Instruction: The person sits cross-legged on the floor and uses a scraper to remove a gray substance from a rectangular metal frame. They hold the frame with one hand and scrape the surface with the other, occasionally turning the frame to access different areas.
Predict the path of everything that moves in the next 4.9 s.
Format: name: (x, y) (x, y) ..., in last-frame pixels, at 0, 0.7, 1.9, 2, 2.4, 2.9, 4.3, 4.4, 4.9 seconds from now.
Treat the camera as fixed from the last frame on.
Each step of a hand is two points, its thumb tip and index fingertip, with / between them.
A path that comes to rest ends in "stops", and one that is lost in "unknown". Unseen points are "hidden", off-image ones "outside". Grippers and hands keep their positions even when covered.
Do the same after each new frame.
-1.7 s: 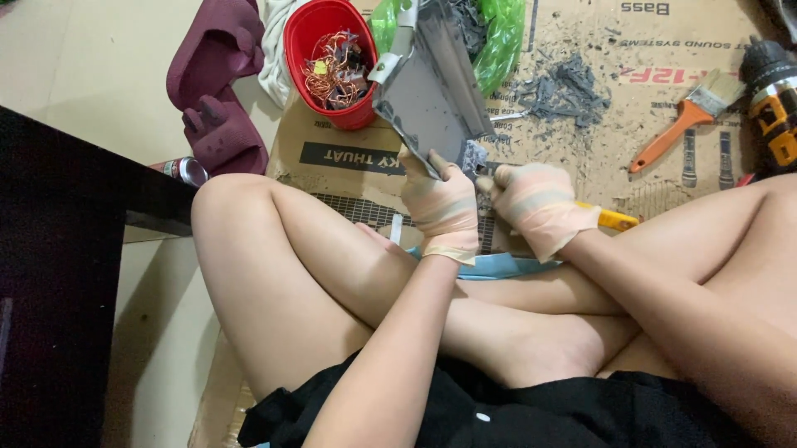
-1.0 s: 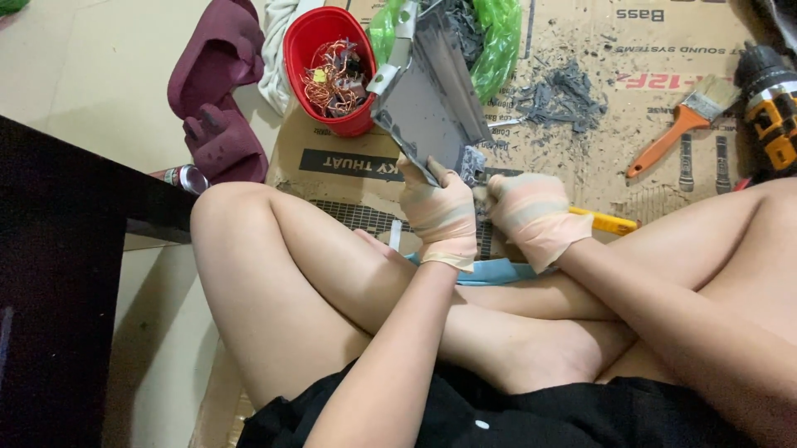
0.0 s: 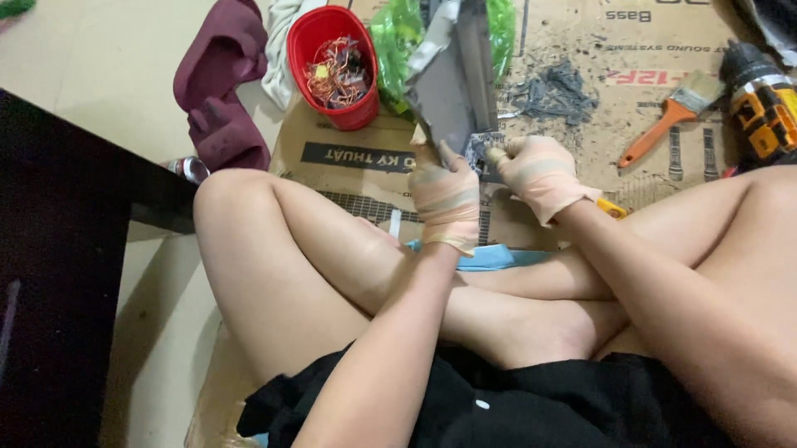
gray rectangular metal frame: (453, 77) (419, 85) (383, 100) (380, 101) (390, 99) (398, 102) (405, 98) (395, 104) (434, 86)
yellow-handled scraper knife: (560, 184) (560, 185) (530, 188) (527, 187) (537, 196) (536, 190) (543, 186) (539, 180) (562, 173)
left hand: (441, 144)/(433, 142) (422, 144)/(406, 143) (396, 134)/(396, 145) (396, 136)/(395, 147) (405, 137)/(396, 144) (411, 145)/(389, 143) (415, 145)/(406, 150) (408, 147)/(403, 153) (434, 137)/(428, 135)
right hand: (496, 156)/(506, 164) (481, 187)/(486, 185) (511, 188)/(526, 190) (502, 188)/(524, 201) (498, 195)/(520, 200) (504, 185)/(525, 200) (507, 180)/(529, 189) (516, 173)/(531, 195) (519, 165)/(542, 173)

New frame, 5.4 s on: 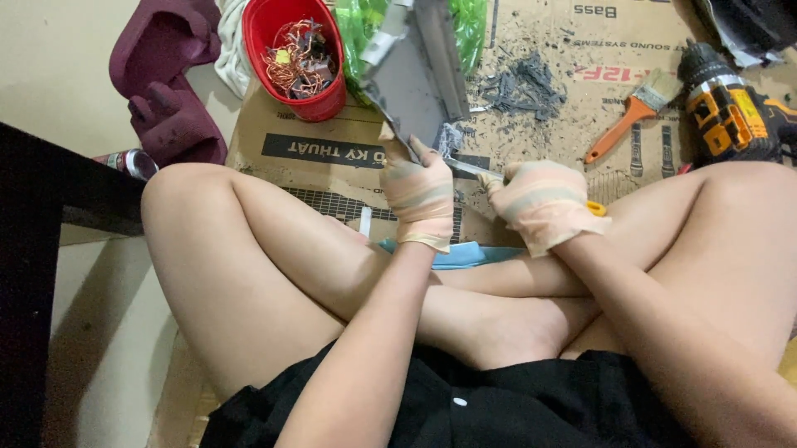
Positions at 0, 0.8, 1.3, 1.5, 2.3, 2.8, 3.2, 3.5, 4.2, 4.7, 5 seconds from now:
gray rectangular metal frame: (416, 77) (378, 110) (405, 123) (414, 118) (433, 103) (416, 126) (442, 117) (443, 126) (412, 125) (398, 131) (387, 129)
yellow-handled scraper knife: (523, 187) (599, 132) (594, 151) stops
orange-handled paintbrush: (635, 112) (635, 112) (635, 112) (635, 112) (635, 112) (635, 112) (635, 112) (635, 112) (638, 119) (619, 138) (682, 53)
left hand: (411, 141)/(406, 135) (367, 113)/(366, 131) (395, 138)/(397, 158) (387, 121)/(393, 147) (435, 161)/(433, 166) (444, 173)/(446, 175) (465, 151)/(472, 150) (429, 137)/(424, 146) (409, 161)/(412, 158) (408, 165)/(415, 163) (399, 161)/(407, 159)
right hand: (491, 180)/(505, 187) (545, 108)/(552, 105) (519, 122)/(513, 136) (522, 126)/(513, 141) (534, 129)/(531, 138) (522, 133)/(524, 141) (544, 108)/(548, 113) (540, 105)/(542, 112) (621, 130)/(620, 132) (612, 147)/(618, 151) (678, 57)/(685, 67)

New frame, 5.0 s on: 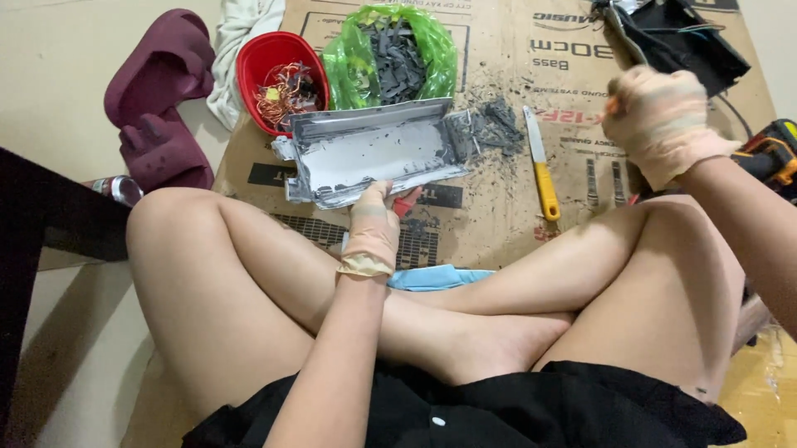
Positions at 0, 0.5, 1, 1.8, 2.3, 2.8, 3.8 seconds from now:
gray rectangular metal frame: (374, 152) (392, 118) (379, 101) (279, 140) (298, 141) stops
orange-handled paintbrush: (619, 93) (457, 147) (476, 129) (422, 219) (428, 203) (508, 159) (427, 240)
left hand: (384, 181)/(392, 179) (395, 164)/(387, 165) (379, 139)/(382, 152) (310, 173)/(329, 174) (315, 171)/(335, 174) (318, 179)/(350, 183) (320, 182)/(350, 186)
right hand: (616, 96)/(622, 104) (449, 142)/(446, 132) (469, 119)/(468, 118) (419, 208)/(418, 203) (416, 197)/(419, 191) (494, 159)/(495, 152) (416, 234)/(414, 225)

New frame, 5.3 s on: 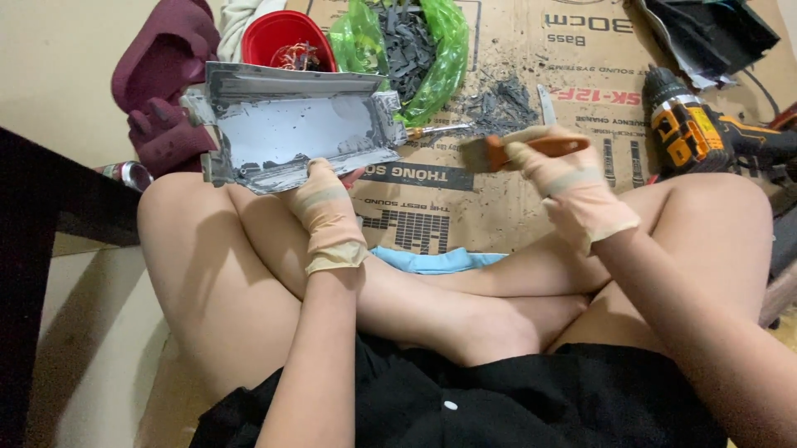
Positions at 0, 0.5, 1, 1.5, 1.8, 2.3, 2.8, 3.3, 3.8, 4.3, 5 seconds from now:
orange-handled paintbrush: (513, 151) (538, 144) (535, 161) (542, 177) (572, 109) (559, 127) (537, 145) (472, 140) (455, 197) (524, 141) (460, 182)
left hand: (321, 169)/(349, 173) (321, 170)/(348, 173) (322, 172)/(348, 176) (320, 173)/(347, 177) (320, 172)/(345, 176) (322, 169)/(348, 173) (322, 168)/(347, 171) (322, 168)/(348, 172) (317, 165)/(307, 161) (312, 163)/(317, 170) (315, 157)/(326, 166)
right hand: (498, 147)/(499, 138) (530, 146)/(534, 137) (522, 159)/(526, 154) (540, 181)/(538, 180) (567, 112)/(562, 107) (559, 132)/(555, 121) (536, 136)/(538, 132) (466, 132)/(486, 128) (452, 188)/(460, 178) (518, 134)/(526, 127) (448, 186)/(442, 167)

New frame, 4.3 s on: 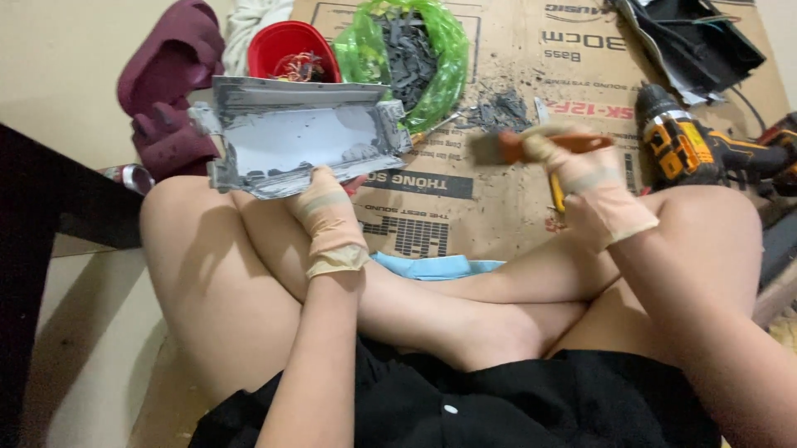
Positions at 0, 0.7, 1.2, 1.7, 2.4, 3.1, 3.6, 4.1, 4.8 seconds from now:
gray rectangular metal frame: (301, 134) (300, 134) (299, 130) (309, 132) (374, 118) (387, 104) (385, 140) (350, 113) (359, 115)
orange-handled paintbrush: (526, 147) (459, 186) (505, 126) (544, 135) (464, 134) (494, 113) (430, 95) (518, 109) (463, 142)
left hand: (316, 165)/(319, 172) (319, 160)/(329, 168) (318, 165)/(311, 157) (322, 174)/(335, 175) (381, 154)/(381, 153) (402, 133)/(397, 167) (390, 135)/(384, 154) (364, 142)/(356, 144) (375, 141)/(367, 153)
right hand: (519, 140)/(527, 134) (450, 190)/(445, 171) (492, 123)/(497, 114) (547, 136)/(544, 138) (465, 121)/(472, 116) (487, 103)/(489, 98) (441, 107)/(431, 91) (501, 108)/(497, 106) (453, 141)/(451, 128)

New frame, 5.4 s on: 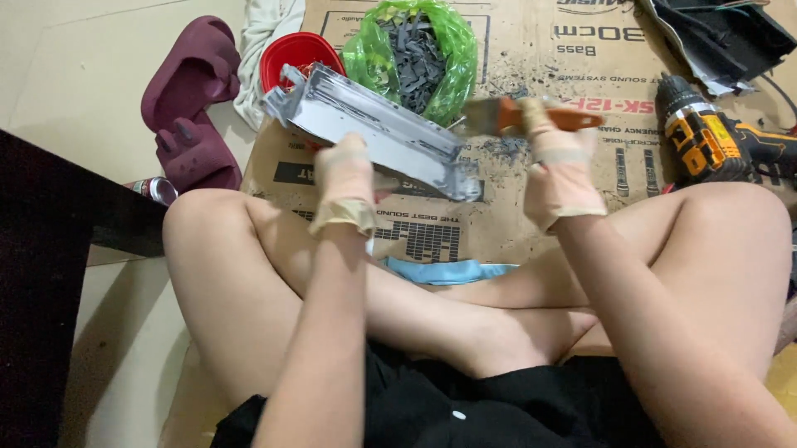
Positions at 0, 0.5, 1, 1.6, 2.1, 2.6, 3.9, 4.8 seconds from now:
gray rectangular metal frame: (374, 131) (464, 218) (465, 207) (433, 165) (479, 184) (480, 178) (420, 189) (450, 182)
orange-handled paintbrush: (523, 117) (485, 128) (490, 134) (611, 152) stops
small screwdriver with amber handle: hidden hidden hidden hidden hidden (413, 149) (500, 176) (488, 191)
left hand: (387, 147)/(389, 155) (415, 173)/(422, 179) (414, 163)/(411, 183) (409, 128)/(398, 152) (478, 138)/(457, 147) (419, 163)/(399, 151) (482, 215)/(463, 210) (411, 195)/(389, 189)
right hand: (524, 96)/(553, 104) (478, 129)/(472, 124) (504, 123)/(512, 110) (636, 143)/(632, 127) (493, 192)/(501, 194) (509, 182)/(502, 195) (474, 183)/(477, 191) (473, 199)/(470, 204)

